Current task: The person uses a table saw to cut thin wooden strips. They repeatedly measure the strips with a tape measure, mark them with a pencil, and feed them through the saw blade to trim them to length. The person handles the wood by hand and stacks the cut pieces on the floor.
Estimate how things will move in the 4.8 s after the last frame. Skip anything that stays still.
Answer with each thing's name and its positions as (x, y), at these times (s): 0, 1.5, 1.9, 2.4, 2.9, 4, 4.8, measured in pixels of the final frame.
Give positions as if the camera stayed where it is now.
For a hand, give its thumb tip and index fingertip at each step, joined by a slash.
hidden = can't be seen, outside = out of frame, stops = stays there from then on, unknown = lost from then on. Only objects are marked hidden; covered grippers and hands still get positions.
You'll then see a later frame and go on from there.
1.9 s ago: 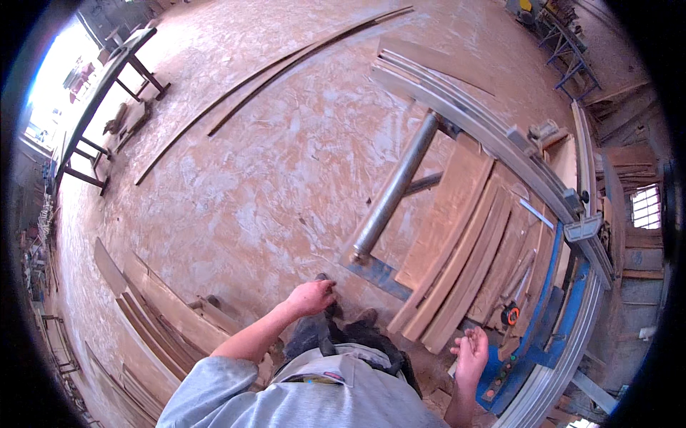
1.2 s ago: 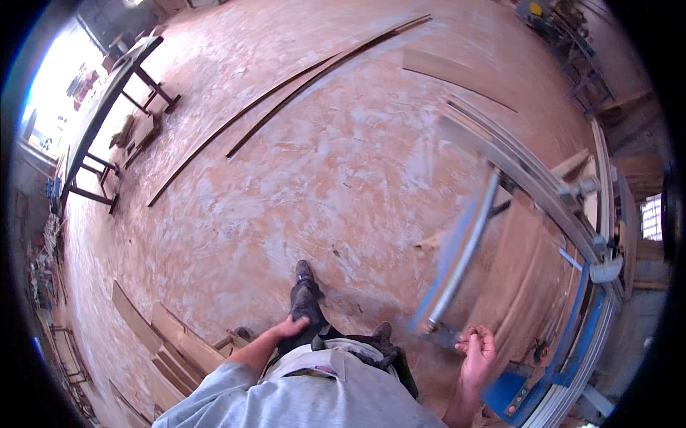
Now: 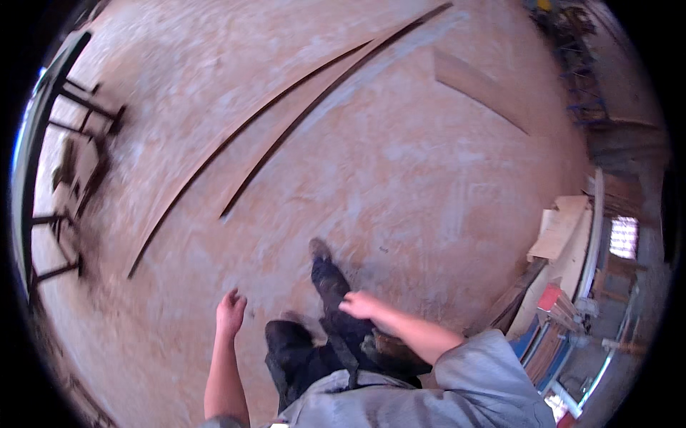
long dark wooden strip: (316, 102) (269, 156) (274, 153) (309, 135) (334, 95) (361, 71) (353, 86)
left hand: (244, 299)/(237, 290) (214, 218)/(223, 222) (213, 231)/(215, 231) (225, 279)/(214, 264) (226, 267)/(214, 240) (230, 256)/(241, 268) (238, 259)/(249, 270)
right hand: (340, 305)/(346, 302) (316, 307)/(330, 283) (303, 304)/(320, 288) (247, 234)/(249, 233) (233, 229)/(247, 234) (248, 242)/(262, 239) (257, 246)/(265, 240)

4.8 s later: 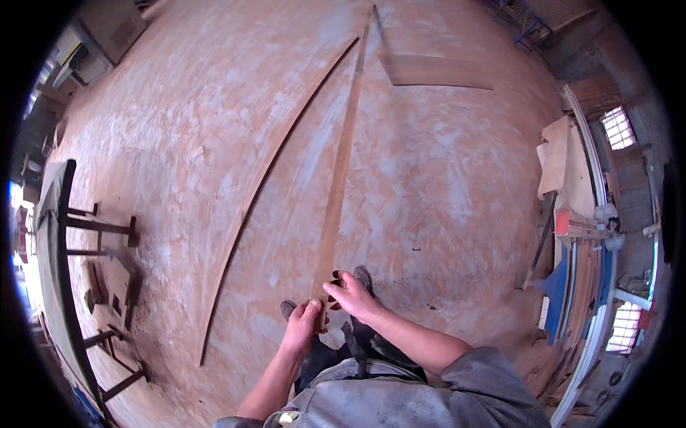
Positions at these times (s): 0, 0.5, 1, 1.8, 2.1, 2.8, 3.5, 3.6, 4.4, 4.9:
long dark wooden strip: (346, 144) (325, 185) (289, 190) (278, 216) (265, 214) (330, 97) stops
long light wooden strip: (257, 184) (257, 184) (257, 184) (230, 251) (228, 251) (219, 238) (230, 254) (250, 258) (469, 268) (508, 305)
left hand: (315, 300)/(324, 305) (319, 321)/(308, 308) (224, 352)/(217, 350) (223, 304)/(213, 300) (217, 311)/(214, 309) (197, 407)/(184, 397) (166, 362)/(153, 346) (172, 359)/(160, 342) (315, 397)/(317, 379) (395, 364)/(399, 344)
right hand: (325, 285)/(327, 279) (329, 279)/(326, 285) (282, 268)/(285, 274) (275, 262)/(284, 268) (261, 275)/(268, 277) (239, 276)/(234, 286) (195, 335)/(187, 334) (194, 358)/(184, 348) outside/(323, 414) (469, 368)/(452, 361)

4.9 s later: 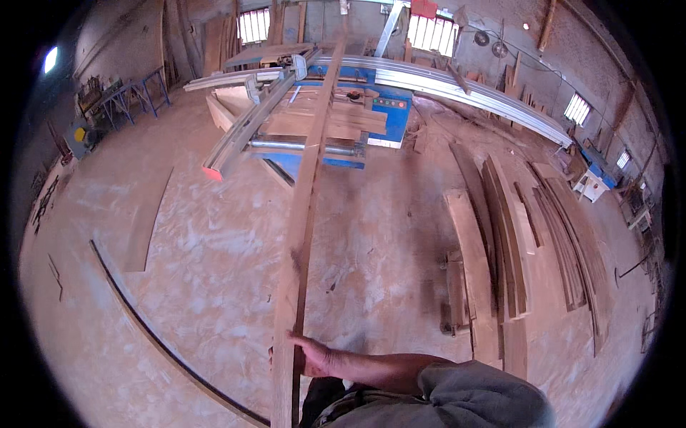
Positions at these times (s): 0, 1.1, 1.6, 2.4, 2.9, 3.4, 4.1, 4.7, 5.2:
long light wooden strip: (298, 230) (319, 129) (329, 105) (324, 119) (319, 135) (316, 123) (320, 137) (321, 87) (321, 87)
orange and black tape measure: (354, 95) (354, 95) (354, 95) (354, 95) (354, 95) (354, 95) (352, 100) (367, 99) (384, 98)
left hand: (275, 394)/(255, 385) (308, 253)/(291, 256) (339, 165)/(327, 166) (329, 158)/(314, 159) (333, 137)/(316, 135) (325, 140)/(307, 136) (312, 214)/(288, 207) (361, 103)/(356, 113) (378, 91)/(369, 109)
right hand: (286, 329)/(270, 348) (352, 103)/(348, 116) (398, 107)/(397, 113) (401, 114)/(402, 119) (398, 97)/(398, 102) (370, 93)/(364, 92) (354, 103)/(346, 99) (371, 98)/(358, 92) (382, 99)/(374, 101)

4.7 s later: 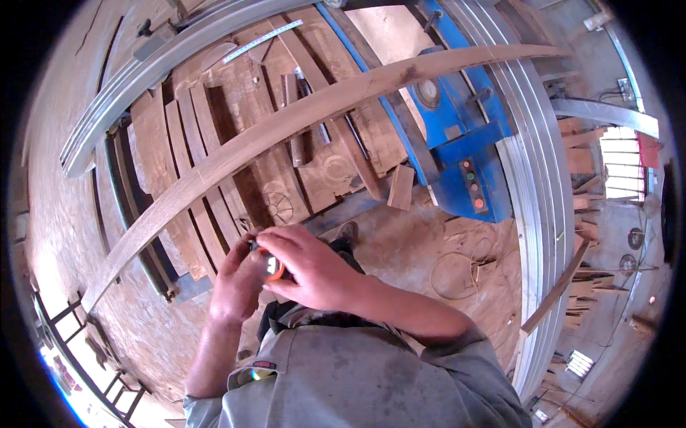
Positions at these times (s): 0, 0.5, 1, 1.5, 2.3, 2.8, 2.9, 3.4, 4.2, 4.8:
long light wooden strip: (289, 120) (289, 120) (289, 120) (289, 120) (289, 120) (289, 120) (289, 120) (289, 120) (337, 105) (356, 61)
orange and black tape measure: (270, 264) (311, 300) (330, 267) (416, 220) (378, 194) (350, 243) (349, 250) (313, 204) (303, 170) (271, 222)
yellow chalk stick: hidden hidden (579, 244) (558, 236) (540, 114) outside outside (403, 9) (436, 38) (328, 20)
sliding saw table with metal fence: (295, 91) (295, 91) (295, 91) (295, 91) (295, 91) (328, 79) (326, 79) (309, 77) (331, 62) (331, 62)
left hand: (256, 254)/(259, 233) (322, 278)/(313, 240) (344, 250)/(334, 242) (422, 201)/(416, 205) (372, 172)/(376, 176) (324, 229)/(328, 226) (320, 240)/(325, 235) (284, 192)/(287, 185) (271, 156)/(283, 153) (251, 191)/(263, 202)
right hand: (273, 278)/(265, 235) (324, 282)/(312, 263) (493, 212)/(480, 209) (550, 233)/(554, 240) (524, 123)/(520, 118) (339, 5)/outside (330, 4)/(343, 2) outside (444, 82)/(437, 57) (311, 79)/(314, 58)

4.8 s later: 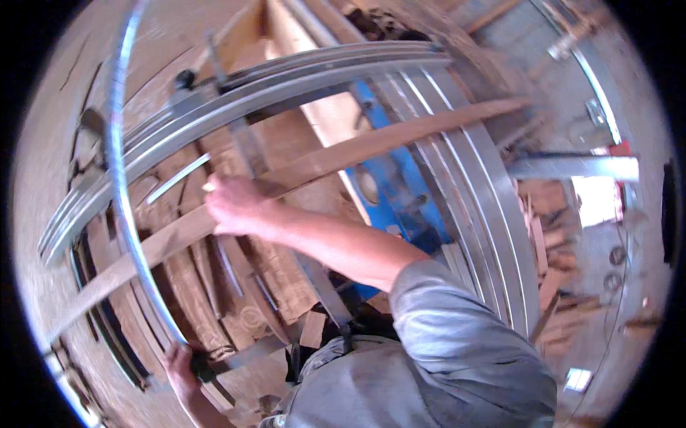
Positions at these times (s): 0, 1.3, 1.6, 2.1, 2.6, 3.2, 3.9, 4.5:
long light wooden strip: (273, 184) (361, 138) (376, 134) (319, 181) (382, 166) (382, 173) stops
orange and black tape measure: (199, 369) (322, 260) (308, 248) (327, 233) (298, 240) (333, 212) (400, 175) (432, 171)
yellow chalk stick: (208, 187) (436, 115) (415, 115) (418, 136) (421, 159) (499, 173) (506, 173) (505, 175)
left hand: (181, 344)/(194, 347) (326, 225)/(320, 234) (305, 222)/(306, 241) (333, 194)/(327, 206) (301, 206)/(300, 217) (339, 182)/(331, 177) (401, 156)/(396, 162) (435, 157)/(430, 164)
right hand: (219, 229)/(221, 201) (394, 147)/(397, 123) (375, 147)/(379, 135) (249, 199)/(255, 195) (382, 181)/(382, 171) (465, 187)/(466, 179) (475, 185)/(479, 179) (474, 190)/(477, 182)

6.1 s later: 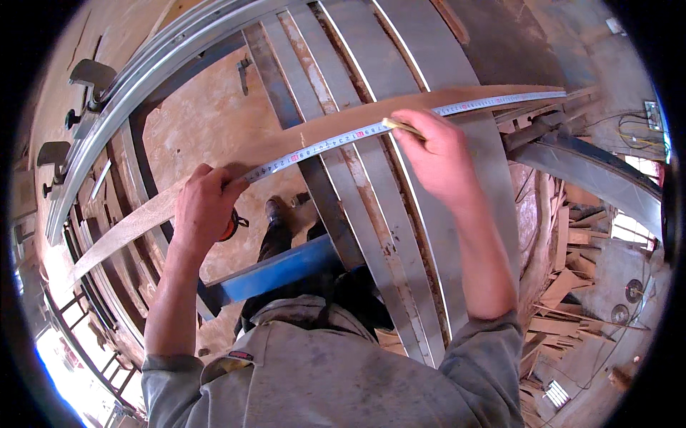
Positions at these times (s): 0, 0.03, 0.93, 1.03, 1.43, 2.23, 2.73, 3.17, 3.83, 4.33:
orange and black tape measure: (226, 225) (226, 226) (233, 225) (232, 226) (233, 226) (233, 227) (234, 227) (235, 227) (253, 292) (168, 308)
yellow chalk stick: (394, 124) (385, 123) (325, 123) (324, 111) (327, 132) (325, 138) (320, 120) (325, 132) (438, 216) (185, 276)
left hand: (241, 183)/(232, 182) (241, 183)/(232, 182) (245, 184)/(235, 183) (245, 184)/(235, 183) (245, 184)/(234, 185) (245, 185)/(235, 186) (245, 187)/(236, 186) (245, 186)/(236, 185) (283, 275)/(287, 263) (154, 282)/(151, 268)
right hand: (398, 130)/(397, 116) (390, 129)/(389, 116) (331, 126)/(329, 118) (331, 118)/(324, 110) (335, 130)/(332, 126) (334, 136)/(336, 135) (329, 122)/(328, 118) (335, 128)/(329, 120) (432, 215)/(422, 201) (190, 280)/(187, 275)

